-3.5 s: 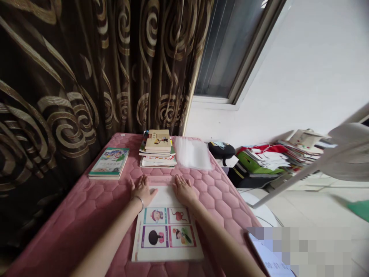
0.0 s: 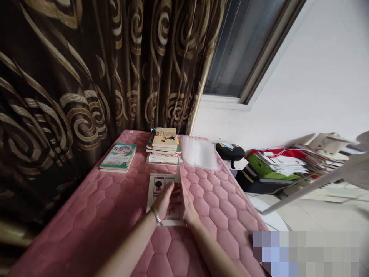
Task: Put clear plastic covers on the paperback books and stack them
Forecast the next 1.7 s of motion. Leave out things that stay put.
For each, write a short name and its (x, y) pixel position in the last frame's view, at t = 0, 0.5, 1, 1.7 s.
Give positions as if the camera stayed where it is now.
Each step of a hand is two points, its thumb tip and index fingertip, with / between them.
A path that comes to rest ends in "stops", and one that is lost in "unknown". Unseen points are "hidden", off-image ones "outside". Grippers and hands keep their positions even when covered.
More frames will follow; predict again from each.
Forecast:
left hand: (173, 181)/(181, 184) (154, 190)/(152, 194) (148, 197)/(148, 197) (158, 193)/(163, 186)
right hand: (180, 190)/(176, 180) (160, 202)/(162, 186) (158, 204)/(159, 189) (161, 202)/(162, 189)

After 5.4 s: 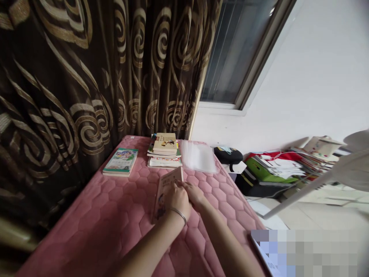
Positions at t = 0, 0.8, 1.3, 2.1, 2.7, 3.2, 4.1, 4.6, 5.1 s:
pink illustrated paperback in clear cover: (168, 193) (172, 196) (172, 197) (172, 198) (172, 199) (173, 198) (171, 193) (171, 186) (170, 184)
left hand: (189, 196)/(186, 188) (165, 188)/(161, 188) (158, 190)/(156, 185) (171, 188)/(169, 178) (169, 187)/(168, 178) (168, 204)/(170, 190) (157, 215)/(160, 196) (155, 206)/(158, 193) (168, 204)/(175, 204)
right hand: (177, 178)/(172, 185) (182, 189)/(181, 193) (186, 190)/(182, 190) (186, 194)/(181, 186) (174, 184)/(175, 176) (176, 184)/(175, 176) (182, 218)/(181, 200) (186, 209)/(183, 195) (171, 207)/(170, 198)

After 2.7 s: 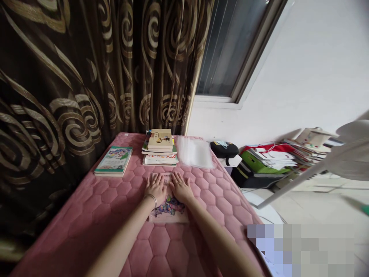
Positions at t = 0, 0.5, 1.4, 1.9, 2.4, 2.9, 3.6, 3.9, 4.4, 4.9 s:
pink illustrated paperback in clear cover: (168, 198) (169, 197) (167, 192) (167, 184) (166, 182) (167, 185) stops
left hand: (165, 186)/(164, 176) (164, 204)/(166, 189) (153, 215)/(156, 195) (151, 205)/(154, 192) (164, 203)/(171, 203) (150, 205)/(155, 201) (147, 205)/(155, 200) (160, 209)/(166, 202) (153, 204)/(158, 201) (161, 205)/(165, 203)
right hand: (170, 182)/(170, 174) (172, 182)/(171, 173) (179, 217)/(177, 199) (182, 207)/(179, 193) (167, 206)/(165, 198) (184, 206)/(180, 199) (185, 207)/(179, 199) (171, 209)/(170, 195) (183, 206)/(179, 198) (177, 193)/(173, 190)

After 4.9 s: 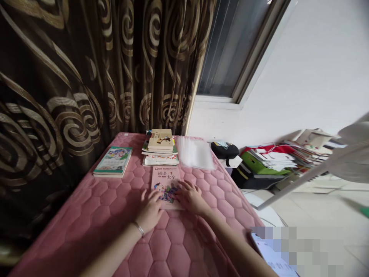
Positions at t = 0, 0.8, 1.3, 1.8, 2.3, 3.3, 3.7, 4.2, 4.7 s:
pink illustrated paperback in clear cover: (167, 187) (164, 194) (167, 182) stops
left hand: (161, 208)/(166, 205) (147, 204)/(152, 201) (144, 181)/(149, 177) (148, 192)/(151, 188) (162, 197)/(164, 194) (146, 193)/(149, 192) (146, 195)/(149, 193) (164, 194)/(167, 194) (145, 194)/(149, 193)

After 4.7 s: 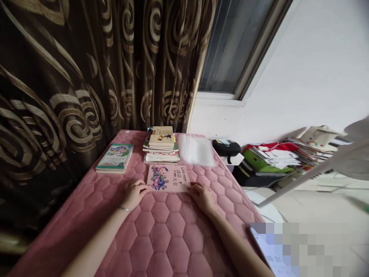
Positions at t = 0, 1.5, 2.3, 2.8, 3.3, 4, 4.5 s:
left hand: (147, 189)/(150, 189) (159, 191)/(158, 185) (152, 174)/(153, 170) (157, 183)/(161, 185) (162, 204)/(167, 199) (148, 203)/(154, 200) (156, 206)/(158, 200)
right hand: (189, 190)/(188, 190) (179, 167)/(178, 168) (182, 188)/(179, 181) (181, 187)/(179, 180) (168, 205)/(170, 197) (184, 203)/(179, 198) (178, 206)/(177, 198)

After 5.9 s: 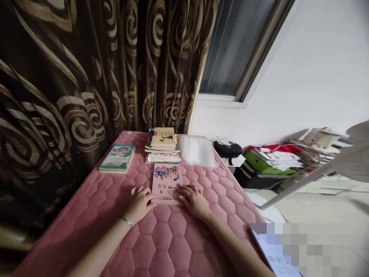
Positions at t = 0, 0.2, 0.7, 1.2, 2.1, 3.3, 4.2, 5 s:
pink illustrated paperback in clear cover: (167, 183) (168, 185) (172, 189) (171, 186) (170, 176) (169, 176) (169, 175) (169, 181)
left hand: (154, 204)/(156, 198) (149, 198)/(153, 195) (152, 175)/(157, 176) (152, 201)/(156, 192) (166, 190)/(168, 187) (152, 188)/(154, 187) (149, 185)/(151, 185) (165, 196)/(165, 197)
right hand: (180, 195)/(176, 187) (179, 201)/(174, 195) (169, 212)/(161, 201) (190, 203)/(185, 194) (174, 190)/(175, 181) (187, 190)/(186, 185) (191, 189)/(189, 186) (176, 172)/(177, 170)

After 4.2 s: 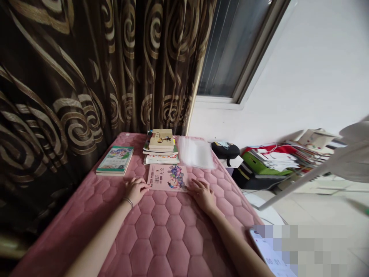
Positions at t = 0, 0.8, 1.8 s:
pink illustrated paperback in clear cover: (167, 178) (167, 183) (169, 188)
left hand: (147, 188)/(149, 188) (164, 198)/(163, 200) unknown
right hand: (190, 191)/(188, 188) (174, 174)/(175, 172) (181, 184)/(183, 185)

